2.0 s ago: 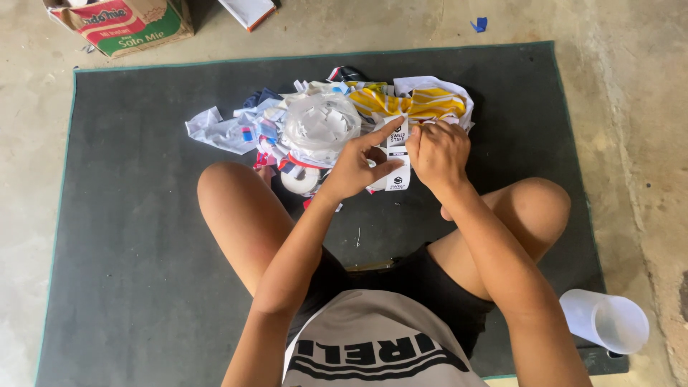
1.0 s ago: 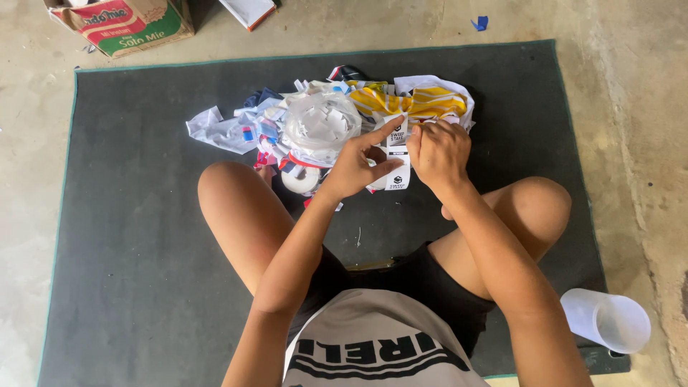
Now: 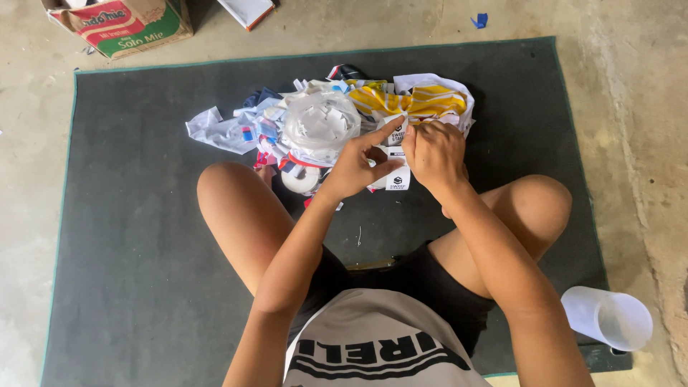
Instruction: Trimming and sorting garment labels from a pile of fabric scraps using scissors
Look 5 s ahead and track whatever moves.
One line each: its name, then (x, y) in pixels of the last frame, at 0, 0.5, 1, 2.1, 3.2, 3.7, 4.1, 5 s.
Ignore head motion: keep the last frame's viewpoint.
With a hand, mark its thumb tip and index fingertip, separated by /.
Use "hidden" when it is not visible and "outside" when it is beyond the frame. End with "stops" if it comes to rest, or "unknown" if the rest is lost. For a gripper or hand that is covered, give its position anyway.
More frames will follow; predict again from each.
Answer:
red-handled thread snips: hidden hidden (435, 126) (448, 124) (424, 137) (419, 140) (409, 148) (405, 157)
white printed label ribbon: (396, 131) (395, 129) (399, 133) (414, 125) (392, 136) (389, 141) (380, 141) (371, 136)
cut white garment label: (398, 172) (397, 171) (395, 173) (322, 132) hidden hidden hidden hidden
left hand: (399, 164)/(402, 119) (396, 165)/(399, 118) (396, 167)/(401, 123) (319, 128)/(316, 133) (390, 150)/(396, 116) (375, 136)/(386, 107) (357, 130)/(375, 100) (368, 134)/(370, 102)
right hand: (410, 126)/(416, 142) (414, 124)/(419, 141) (406, 132)/(422, 130) (423, 120)/(422, 114) (402, 136)/(398, 128) (397, 146)/(393, 143) (390, 157)/(387, 153) (385, 173)/(384, 162)

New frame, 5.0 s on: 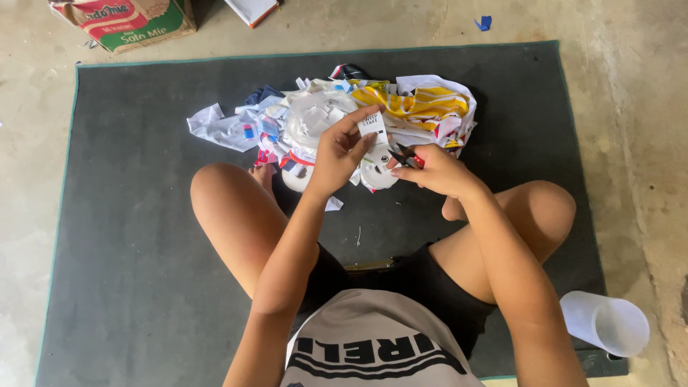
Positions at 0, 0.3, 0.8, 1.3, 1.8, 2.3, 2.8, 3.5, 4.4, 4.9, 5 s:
red-handled thread snips: (410, 159) (428, 141) (432, 139) (431, 135) (426, 150) hidden hidden hidden hidden hidden hidden
white printed label ribbon: (377, 138) (378, 137) (392, 144) (390, 146) (393, 146) (396, 145) (399, 145) (399, 141) stops
left hand: (375, 135)/(377, 103) (381, 144)/(384, 104) (392, 158)/(392, 115) (388, 157)/(391, 123) (393, 162)/(395, 120) (400, 165)/(404, 120) stops
right hand: (390, 174)/(389, 164) (402, 150)/(394, 136) (407, 146)/(399, 132) (412, 133)/(408, 142) (425, 119)/(428, 150) (429, 119)/(436, 150) (421, 123)/(434, 153) stops

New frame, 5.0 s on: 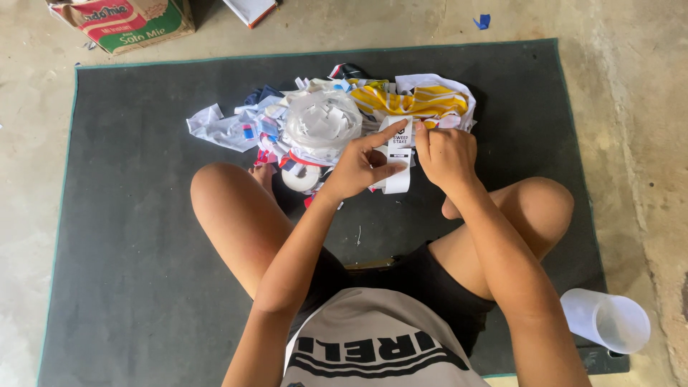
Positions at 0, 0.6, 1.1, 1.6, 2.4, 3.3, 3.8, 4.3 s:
right hand: (418, 123)/(429, 154) (417, 123)/(429, 156) (417, 124)/(429, 156) (418, 124)/(427, 155) (416, 127)/(426, 155) (408, 115)/(408, 148) (400, 150)/(403, 143) (406, 130)/(405, 137)

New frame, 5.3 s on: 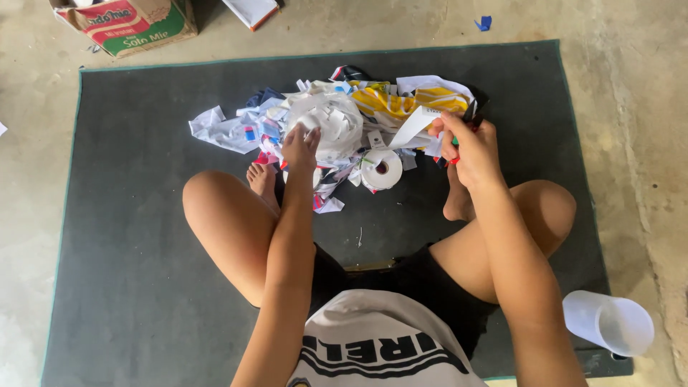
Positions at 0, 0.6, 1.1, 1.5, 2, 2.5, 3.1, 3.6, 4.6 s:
red-handled thread snips: (456, 146) (453, 146) (437, 141) (428, 143) (417, 156) (411, 161) (424, 155) (435, 146) hidden
white printed label ribbon: (415, 125) (408, 130) (400, 136) (393, 137) (382, 140) (377, 143) stops
left hand: (304, 124)/(303, 127) (374, 124)/(374, 107) (404, 164)/(399, 117) (389, 144)/(393, 119) (380, 143)/(377, 109) (384, 149)/(377, 109) (380, 149)/(380, 114) (384, 154)/(386, 121) (381, 162)/(378, 113)
right hand: (444, 114)/(437, 122) (437, 121)/(431, 127) (410, 135)/(408, 139) (402, 144)/(403, 151) (394, 164)/(394, 169) (393, 173)/(393, 179) (430, 122)/(404, 158) (443, 111)/(412, 149) (415, 113)/(425, 150)

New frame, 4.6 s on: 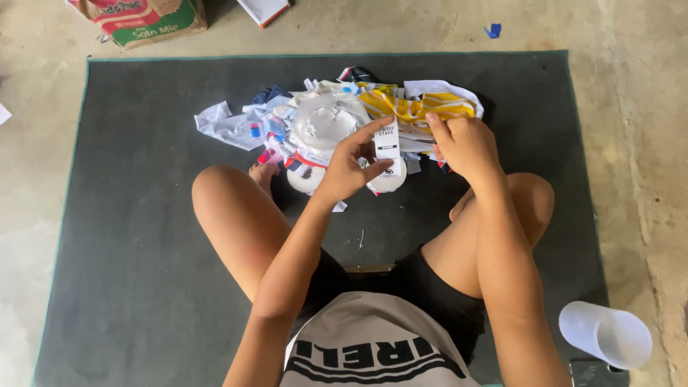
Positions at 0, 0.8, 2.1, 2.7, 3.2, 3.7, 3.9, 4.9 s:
white printed label ribbon: (388, 142) (398, 141) (403, 138) stops
left hand: (393, 163)/(393, 114) (399, 158)/(406, 119) (406, 164)/(413, 127) stops

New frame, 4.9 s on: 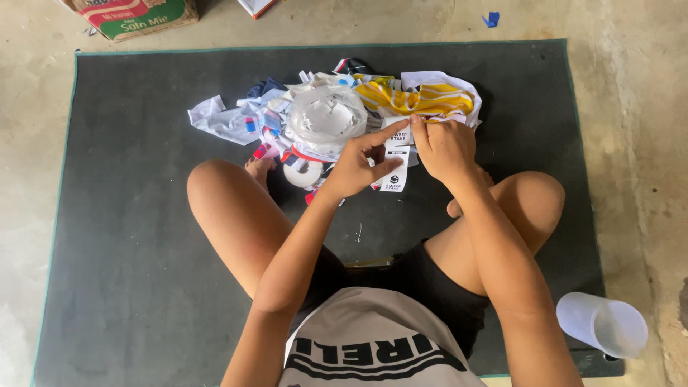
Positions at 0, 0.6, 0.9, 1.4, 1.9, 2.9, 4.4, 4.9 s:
right hand: (414, 115)/(428, 147) (415, 114)/(428, 146) (415, 114)/(429, 146) (416, 113)/(427, 146) (414, 115)/(424, 148) (413, 116)/(424, 149) (414, 115)/(422, 147) (412, 107)/(409, 130)

